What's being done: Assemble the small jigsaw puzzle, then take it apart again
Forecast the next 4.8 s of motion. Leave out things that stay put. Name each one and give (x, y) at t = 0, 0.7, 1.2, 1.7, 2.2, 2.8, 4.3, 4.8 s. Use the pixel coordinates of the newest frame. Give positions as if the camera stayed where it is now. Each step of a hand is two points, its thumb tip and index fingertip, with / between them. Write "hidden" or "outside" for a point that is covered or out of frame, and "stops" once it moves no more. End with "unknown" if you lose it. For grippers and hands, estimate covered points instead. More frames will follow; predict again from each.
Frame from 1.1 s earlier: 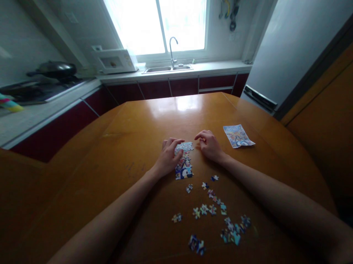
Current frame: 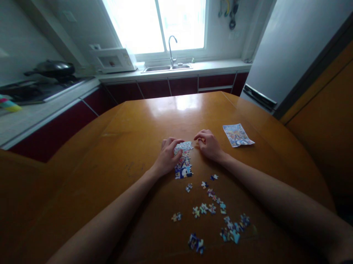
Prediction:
pale green jigsaw piece: (196, 212) hidden hidden hidden (189, 147) (188, 151) stops
left hand: (181, 150)/(185, 143) (180, 149)/(183, 143) (180, 149)/(184, 144) (180, 150)/(184, 144) (187, 152)/(185, 147) (186, 153)/(185, 151) (186, 152)/(184, 157) (185, 152)/(187, 150)
right hand: (199, 140)/(194, 141) (195, 220)/(196, 217) (196, 222)/(193, 210) (194, 213)/(191, 211) (190, 147)/(194, 147) (189, 153)/(190, 151) (192, 152)/(191, 155) (194, 148)/(192, 150)

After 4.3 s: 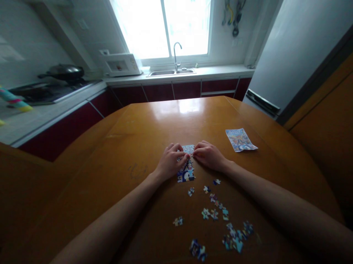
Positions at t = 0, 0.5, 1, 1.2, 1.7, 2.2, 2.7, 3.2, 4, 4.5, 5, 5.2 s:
left hand: (189, 156)/(187, 160) (188, 155)/(190, 154) (190, 158)/(193, 156) (189, 157)/(192, 154) (183, 158)/(192, 158) (184, 157)/(192, 154) (181, 155)/(190, 152) (180, 153)/(186, 151) (182, 156)/(190, 154) (180, 155)/(187, 154) (182, 157)/(190, 157) (182, 158)/(191, 158)
right hand: (195, 155)/(194, 159) (197, 151)/(194, 153) (196, 154)/(194, 157) (197, 153)/(194, 157) (198, 152)/(195, 155) (197, 153)/(195, 158) (201, 149)/(196, 153) (204, 148)/(198, 152) (200, 151)/(196, 156) (200, 150)/(197, 155) (199, 153)/(195, 158) (198, 154)/(195, 159)

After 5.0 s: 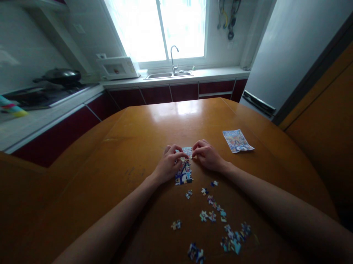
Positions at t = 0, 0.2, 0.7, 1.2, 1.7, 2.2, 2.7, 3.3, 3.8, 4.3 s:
orange and blue jigsaw piece: (176, 225) (176, 225) (176, 225) (176, 225) (176, 225) (176, 225) (176, 225) (176, 226) (176, 206) (192, 159)
left hand: (179, 160)/(188, 159) (180, 161)/(189, 161) (179, 161)/(189, 160) (177, 161)/(188, 157) (178, 161)/(188, 160) (177, 159)/(187, 155) (175, 157)/(182, 154) (175, 158)/(181, 156) (176, 158)/(181, 157) (185, 158)/(186, 152)
right hand: (196, 155)/(193, 160) (196, 156)/(193, 161) (197, 156)/(192, 161) (197, 156)/(193, 160) (197, 155)/(192, 160) (199, 149)/(195, 155) (194, 155)/(189, 159) (181, 227)/(184, 226) (185, 204)/(184, 208) (193, 155)/(193, 155)

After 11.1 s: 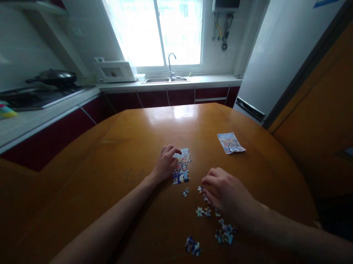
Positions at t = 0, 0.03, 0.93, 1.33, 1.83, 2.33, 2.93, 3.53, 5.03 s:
purple multicolored jigsaw piece: (208, 212) (208, 212) (207, 213) (199, 165) (190, 159) (189, 161) (189, 160) (188, 161) (187, 164)
left hand: (174, 159)/(181, 156) (174, 159)/(181, 156) (174, 159)/(181, 156) (182, 157)/(183, 155) (186, 162)/(186, 156) (187, 163)/(187, 161) (186, 162)/(186, 159) (187, 163)/(187, 160) (182, 164)/(186, 166)
right hand: (207, 188)/(203, 188) (208, 198)/(205, 199) (216, 214)/(209, 218) (200, 166)/(201, 167) (192, 160)/(192, 160) (191, 162)/(189, 162) (192, 162)/(190, 161) (191, 163)/(190, 164) (191, 165)/(190, 169)

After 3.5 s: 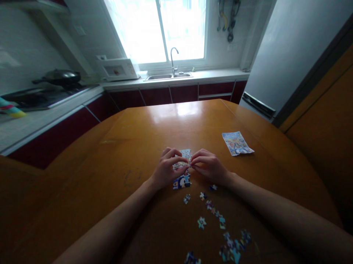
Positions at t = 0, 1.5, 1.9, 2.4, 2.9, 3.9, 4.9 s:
left hand: (188, 166)/(188, 163) (184, 167)/(187, 169) (182, 167)/(189, 168) stops
right hand: (192, 166)/(191, 169) (193, 168)/(192, 172) (198, 162)/(193, 165) (195, 166)/(190, 170) (195, 166)/(190, 170) (197, 165)/(193, 169) (199, 161)/(195, 166)

